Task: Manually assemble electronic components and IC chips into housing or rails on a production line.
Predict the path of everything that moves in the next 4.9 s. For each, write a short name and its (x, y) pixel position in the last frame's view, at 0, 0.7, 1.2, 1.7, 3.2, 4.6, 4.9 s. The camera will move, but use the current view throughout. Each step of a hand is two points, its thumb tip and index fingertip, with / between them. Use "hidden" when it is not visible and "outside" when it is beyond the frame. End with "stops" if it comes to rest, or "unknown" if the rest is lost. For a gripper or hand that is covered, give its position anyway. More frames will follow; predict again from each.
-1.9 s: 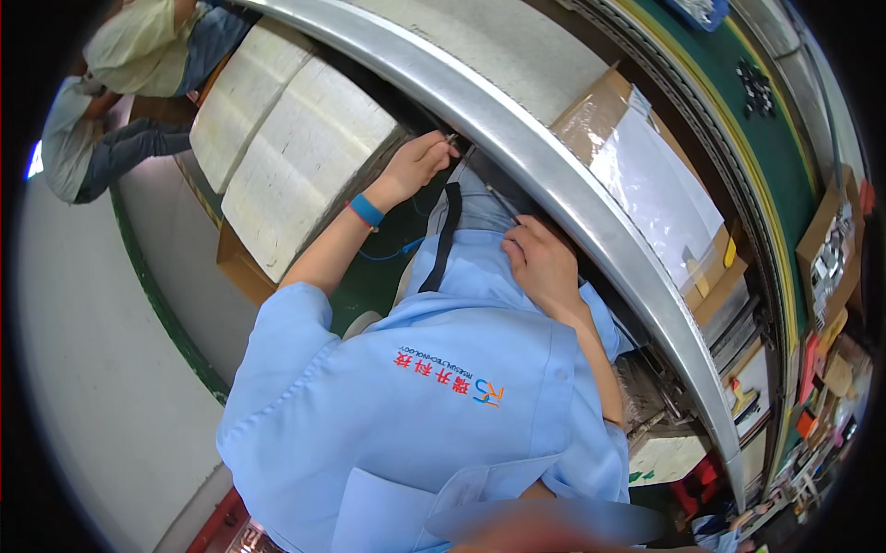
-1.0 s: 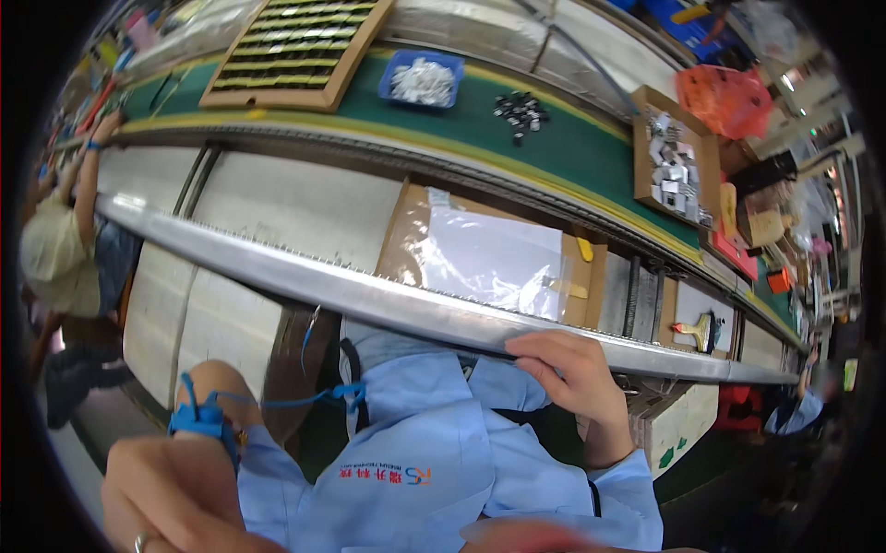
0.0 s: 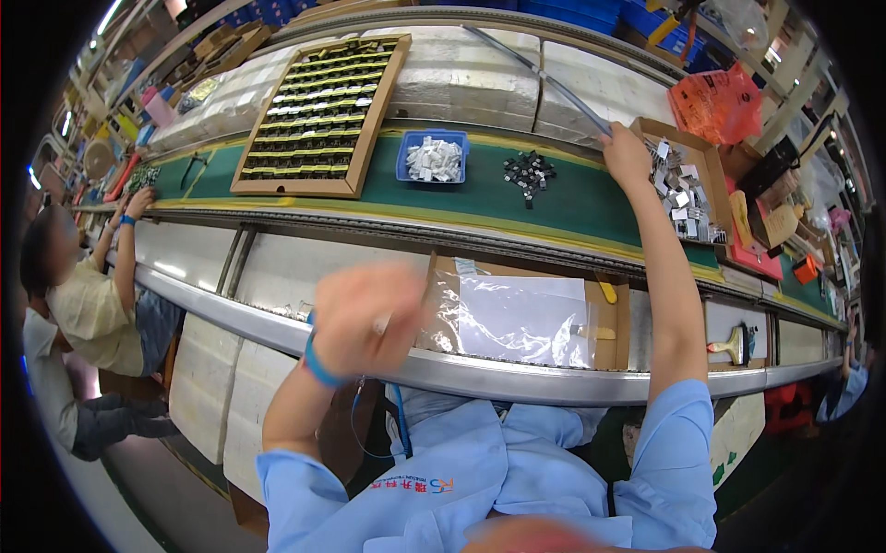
long plastic tube filled with IC chips: (543, 75) (433, 253) (483, 267) (479, 243) (436, 287) (443, 280) (434, 278)
strip of tape with white label: (541, 73) hidden hidden (481, 242) hidden hidden hidden
left hand: (426, 312)/(419, 297) (518, 269)/(516, 250) (501, 276)/(494, 257) (482, 258)/(470, 235) (503, 295)/(499, 290) (511, 287)/(509, 281) (516, 289)/(512, 286)
right hand: (602, 140)/(609, 135) (611, 263)/(603, 251) (625, 237)/(616, 244) (651, 231)/(639, 228) (558, 305)/(560, 280) stops

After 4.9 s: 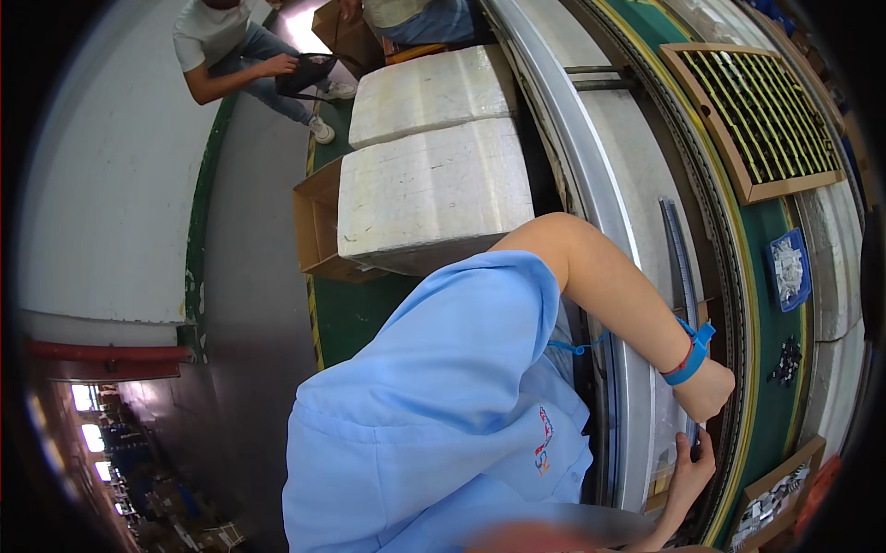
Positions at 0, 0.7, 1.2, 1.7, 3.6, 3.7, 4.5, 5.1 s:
long plastic tube filled with IC chips: (691, 315) (714, 349) (719, 337) (702, 316) (773, 331) (776, 325) (711, 313) (712, 333)
long clear plastic tube, mostly empty: (684, 315) hidden hidden (716, 332) hidden hidden hidden (694, 329)
strip of tape with white label: hidden (714, 381) (724, 390) (732, 367) (761, 405) (761, 409) (436, 166) (330, 197)
left hand: (691, 396)/(693, 391) (723, 380)/(733, 371) (724, 386)/(727, 381) (737, 366)/(737, 355) (730, 421)/(724, 397) (729, 431)/(725, 406) (437, 123)/(446, 125) (316, 194)/(315, 192)
right hand: (683, 436)/(699, 429) (686, 444)/(705, 445) (701, 434)/(685, 435) (680, 433)/(694, 423) (723, 466)/(751, 450) (723, 472)/(750, 457) (708, 431)/(728, 412) (691, 438)/(709, 424)

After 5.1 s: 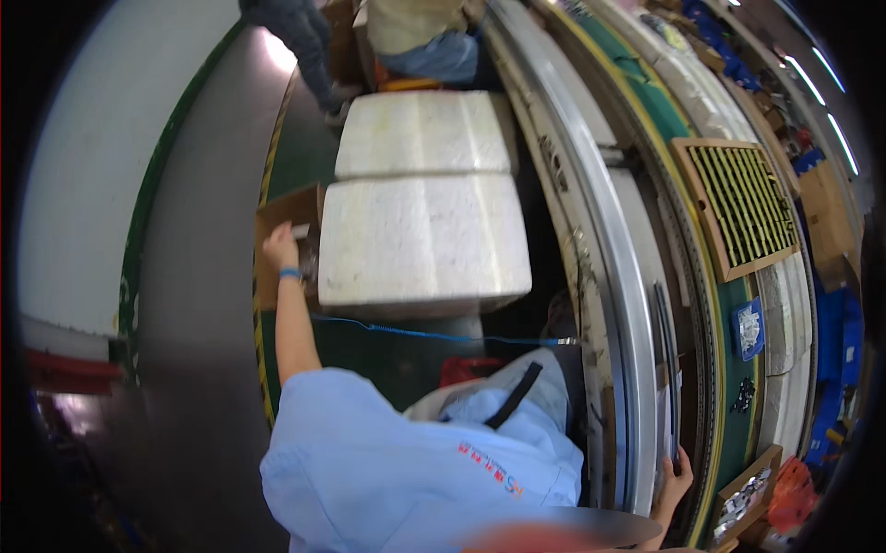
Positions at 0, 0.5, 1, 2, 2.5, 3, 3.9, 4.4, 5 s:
long plastic tube filled with IC chips: (674, 376) (672, 373) (671, 387) (668, 376) (665, 360) (663, 378) (707, 380) (742, 413) (725, 419)
long clear plastic tube, mostly empty: (666, 376) (665, 373) (664, 387) (660, 376) (658, 362) (651, 377) (636, 405) stops
strip of tape with white label: (300, 231) (300, 249) (301, 265) hidden hidden hidden hidden hidden hidden
left hand: (286, 226)/(285, 223) (284, 261)/(279, 251) (284, 249)/(285, 235) (305, 254)/(306, 246) (549, 211)/(576, 209) (659, 454)/(665, 449) (700, 406)/(711, 403) (736, 384)/(751, 383) (714, 419)/(736, 417)
right hand: (664, 462)/(677, 448) (658, 467)/(672, 457) (654, 475)/(670, 465) (655, 468)/(671, 458) (663, 453)/(676, 438) (654, 475)/(667, 459) (689, 488)/(695, 485) (716, 507)/(726, 504) (705, 508)/(717, 508)

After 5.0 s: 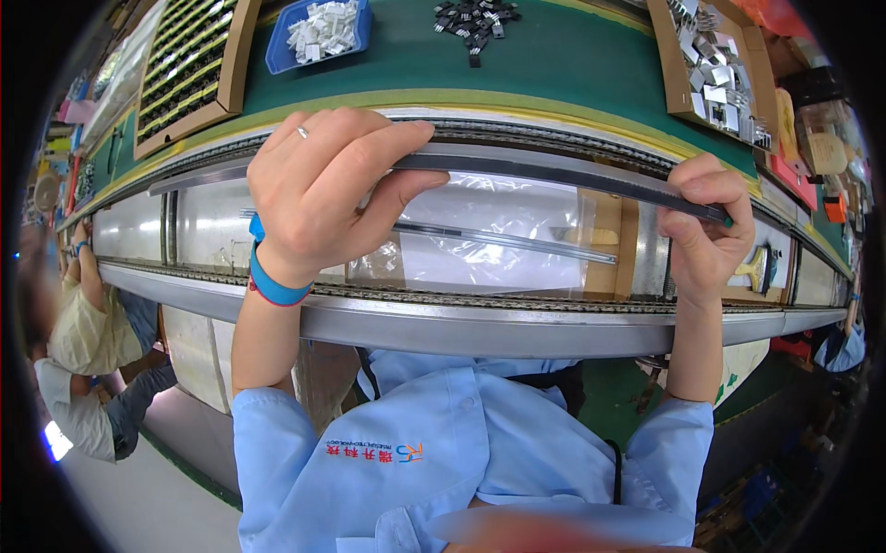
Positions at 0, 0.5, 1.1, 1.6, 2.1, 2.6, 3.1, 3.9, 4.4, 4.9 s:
long plastic tube filled with IC chips: (415, 158) (379, 150) (355, 157) (357, 148) (355, 161) (387, 178) (356, 189) (306, 203) (319, 186) (305, 167)
small green tube plug: (727, 221) hidden hidden hidden hidden hidden hidden (555, 174) (547, 148) (544, 105)
left hand: (415, 176)/(416, 129) (438, 169)/(436, 132) (494, 187)/(462, 171) (498, 177)/(469, 157) (480, 182)/(454, 163) (469, 193)/(464, 165) (474, 195)/(471, 164) (442, 202)/(438, 174) (422, 184)/(417, 162) (429, 138)/(423, 116)
right hand: (653, 226)/(682, 192) (670, 193)/(630, 164) (636, 148)/(602, 133) (650, 140)/(615, 115) (615, 153)/(583, 149) (610, 167)/(575, 161) (604, 152)/(577, 146) unknown

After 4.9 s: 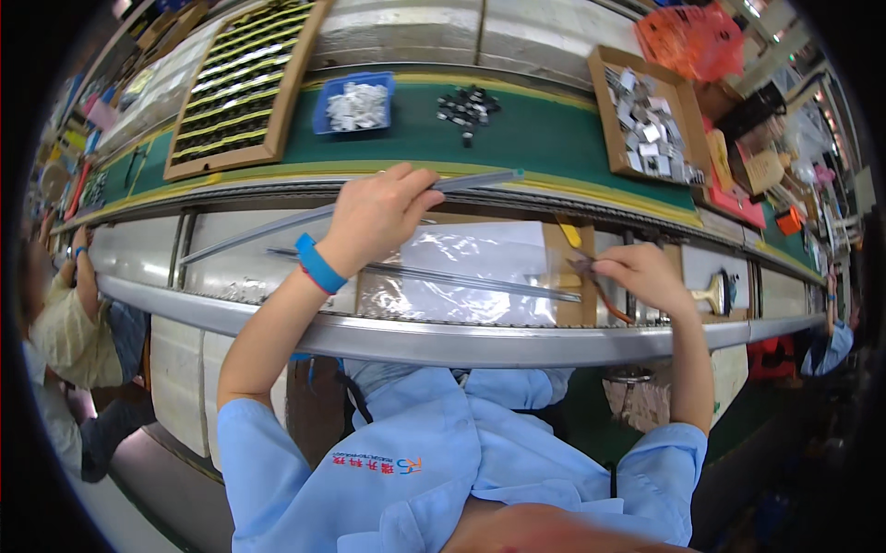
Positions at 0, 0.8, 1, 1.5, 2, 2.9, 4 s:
long plastic tube filled with IC chips: (339, 210) (407, 154) (413, 154) (419, 168) (386, 174) (409, 173) (410, 177)
orange-handled pliers: (598, 283) (624, 252) (630, 224) (645, 214) (627, 314) (625, 232) (619, 219)
small green tube plug: (518, 174) (578, 178) (582, 179) (589, 181) (583, 179) (590, 179) (594, 181)
left hand: (436, 198)/(432, 182) (518, 171)/(520, 159) (523, 172)/(524, 158) (527, 183)/(526, 170) stops
right hand: (600, 267)/(603, 269) (627, 274)/(628, 243) (630, 248)/(637, 215) (637, 232)/(639, 209) (640, 323)/(617, 323) (622, 252)/(626, 217) (611, 227)/(618, 234)

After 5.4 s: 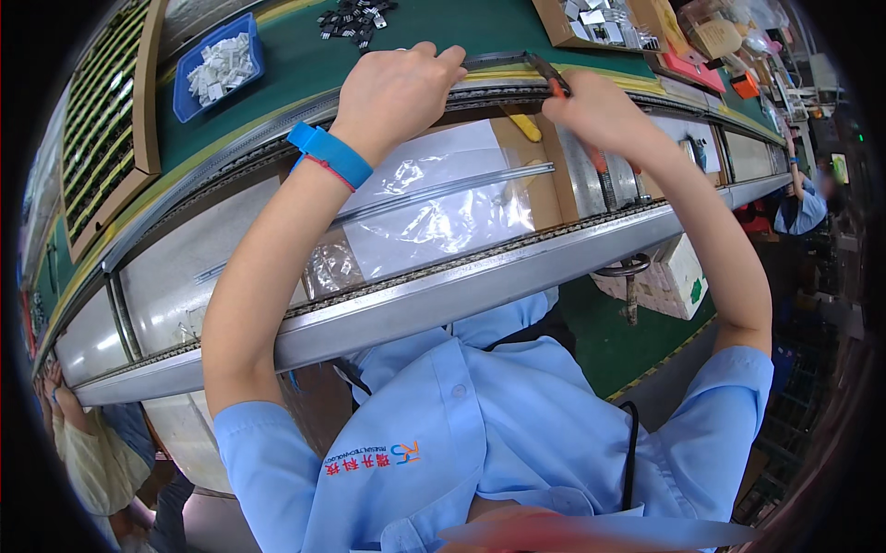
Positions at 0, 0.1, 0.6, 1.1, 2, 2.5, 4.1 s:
long plastic tube filled with IC chips: (298, 118) (298, 117) (295, 115) (301, 115) (347, 19) (346, 10) (262, 47)
orange-handled pliers: (565, 97) (561, 99) (558, 101) (597, 112) (535, 176) stops
small green tube plug: (526, 55) (528, 53) (524, 51) (538, 61) (480, 149) (470, 147) (470, 147)
row of black IC chips: hidden hidden hidden hidden hidden (540, 59) (516, 60)
left hand: (459, 71)/(451, 57) (460, 72)/(452, 57) (458, 70)/(451, 55) (454, 74)/(447, 63) (488, 40)/(479, 30) (485, 39)/(483, 27) (361, 55)/(389, 38)
right hand: (551, 105)/(575, 124) (549, 105)/(574, 117) (544, 101)/(565, 104) (578, 94)/(546, 102) (537, 194)/(535, 181) (535, 191)/(532, 180) (540, 192)/(533, 173)

